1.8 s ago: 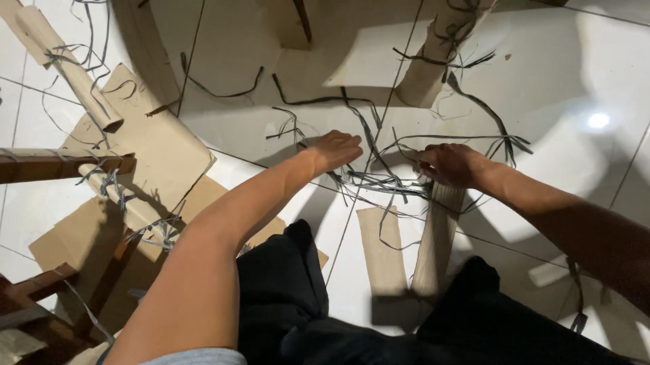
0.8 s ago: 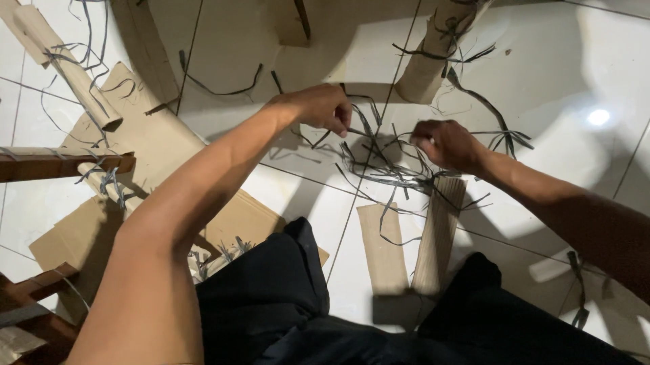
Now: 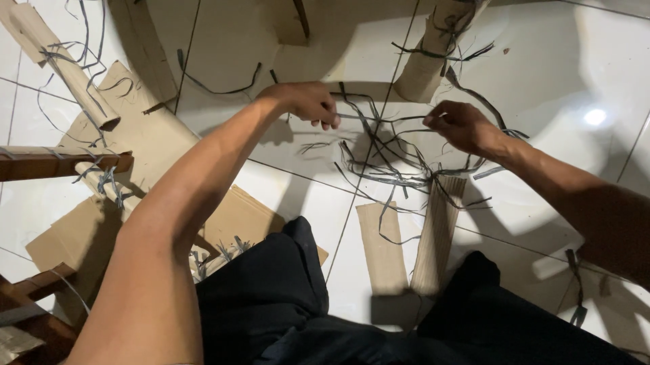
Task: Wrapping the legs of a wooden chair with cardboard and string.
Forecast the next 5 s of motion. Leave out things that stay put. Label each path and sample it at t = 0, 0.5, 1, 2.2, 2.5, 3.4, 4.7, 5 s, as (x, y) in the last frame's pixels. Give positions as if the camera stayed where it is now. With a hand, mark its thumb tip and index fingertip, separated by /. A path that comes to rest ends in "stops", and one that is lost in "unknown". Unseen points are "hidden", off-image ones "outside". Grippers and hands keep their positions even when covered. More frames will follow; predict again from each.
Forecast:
frayed black string: (435, 55) (435, 55) (435, 55) (420, 77) (423, 72) (441, 61) (429, 50) (433, 46)
short black string: (384, 120) (420, 127) (414, 139) hidden hidden hidden hidden hidden
left hand: (336, 124)/(330, 127) (319, 99)/(327, 113) (347, 108)/(351, 116) (413, 53)/(420, 26) (408, 58)/(405, 58) (421, 68)/(410, 61) (413, 76)/(416, 75) (423, 62)/(421, 61)
right hand: (421, 125)/(424, 122) (446, 127)/(445, 139) (437, 135)/(436, 124) (448, 57)/(444, 61) (450, 63)/(446, 65) (445, 68)/(450, 69) (426, 58)/(429, 59) (428, 65)/(430, 68)

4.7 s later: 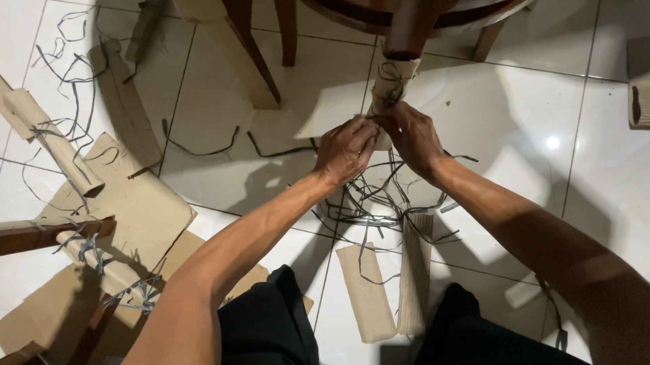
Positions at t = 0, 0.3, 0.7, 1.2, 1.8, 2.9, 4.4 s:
left hand: (373, 134)/(375, 133) (379, 123)/(377, 122) (371, 130)/(378, 113) (372, 125)/(379, 115) (376, 123)/(380, 115) (381, 124)/(379, 122) (377, 135)/(370, 131)
right hand: (382, 119)/(385, 120) (385, 125)/(387, 127) (387, 120)/(384, 120) (390, 118)/(387, 116) (392, 115)/(392, 118) (391, 121)/(384, 123) (415, 114)/(420, 116)

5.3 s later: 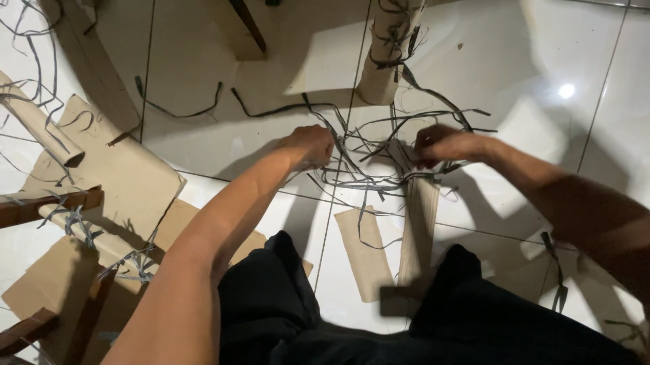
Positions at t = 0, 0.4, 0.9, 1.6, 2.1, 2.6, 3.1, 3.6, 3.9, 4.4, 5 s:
thin black string: (408, 154) (436, 36) (391, 66) (340, 79) (366, 85) (365, 99) (372, 100) (367, 93) (371, 87) (377, 94) (374, 85)
left hand: (324, 160)/(324, 160) (335, 73)/(337, 62) (346, 70)/(356, 41) (337, 70)/(333, 73) (354, 87)/(354, 95) (339, 107)/(332, 102) (375, 115)/(371, 118) (361, 100)/(362, 95) (371, 86)/(373, 102) (367, 80)/(365, 85) (343, 83)/(341, 80)
right hand: (412, 153)/(416, 153) (471, 38)/(473, 47) (383, 58)/(382, 64) (399, 82)/(398, 83) (377, 100)/(381, 100) (371, 95)/(372, 94) (373, 102)/(376, 104) (373, 97)/(376, 98) (373, 95)/(376, 94) (388, 85)/(387, 85) (402, 84)/(405, 86)

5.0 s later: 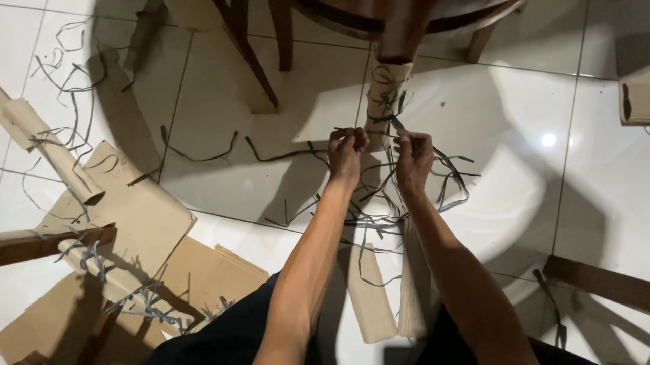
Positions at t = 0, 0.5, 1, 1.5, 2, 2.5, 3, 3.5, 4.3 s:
left hand: (352, 132)/(351, 130) (354, 135)/(351, 133) (360, 137)/(360, 138) (378, 142)/(373, 148) (377, 138)/(378, 144) (375, 145)/(371, 146) (377, 146)/(376, 144) (364, 145)/(361, 144) (356, 179)/(352, 177)
right hand: (404, 134)/(407, 136) (389, 140)/(385, 145) (391, 141)/(388, 147) (388, 146)/(384, 149) (381, 148)/(378, 153) (384, 143)/(379, 146) (383, 142)/(380, 149) (434, 122)/(430, 130) (479, 156)/(468, 147)

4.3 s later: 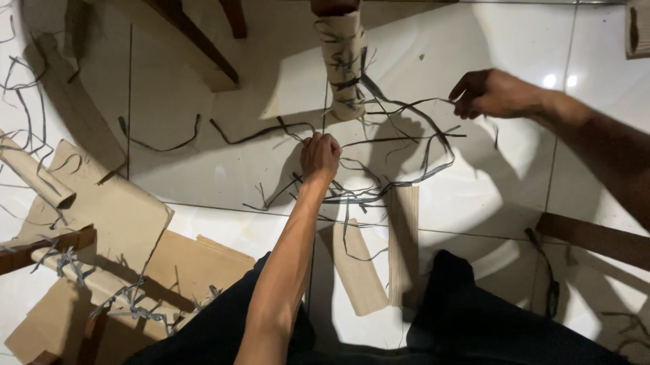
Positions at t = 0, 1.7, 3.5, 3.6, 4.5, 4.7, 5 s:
wooden chair: (335, 8) outside outside stops
corrugated cardboard piece: (639, 32) (639, 32) hidden outside outside outside outside
left hand: (339, 151)/(335, 150) (333, 54)/(311, 36) (441, 107)/(440, 88) (462, 87)/(458, 55) outside outside outside
right hand: (467, 109)/(455, 100) outside unknown

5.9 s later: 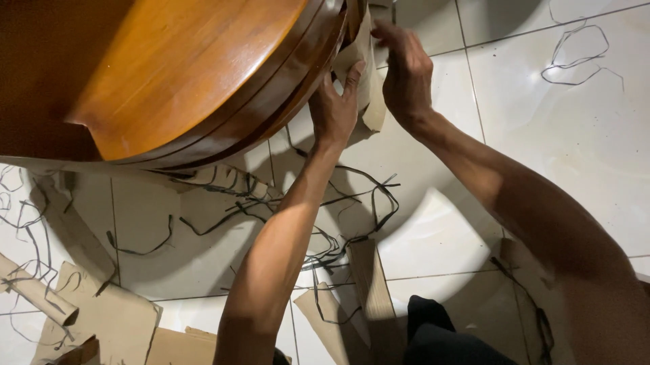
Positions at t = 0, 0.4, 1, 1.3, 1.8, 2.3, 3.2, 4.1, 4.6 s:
corrugated cardboard piece: (364, 71) (360, 76) (364, 79) (360, 79) (358, 84) (366, 85) (364, 77) (364, 75) (363, 81)
left hand: (364, 66)/(337, 54) (337, 84)/(335, 67) (358, 78)/(316, 47) (338, 79)/(327, 60) (340, 65)/(336, 64) (342, 79)/(352, 50) (325, 75)/(332, 54) (330, 62)/(327, 53) (324, 64)/(326, 53)
right hand: (383, 41)/(379, 17) (366, 48)/(356, 38) (365, 53)/(373, 52) (369, 40)/(377, 51) (355, 55)/(364, 60) (356, 55)/(356, 50) (356, 63)/(358, 62) (382, 33)/(383, 41) (348, 55)/(372, 44)

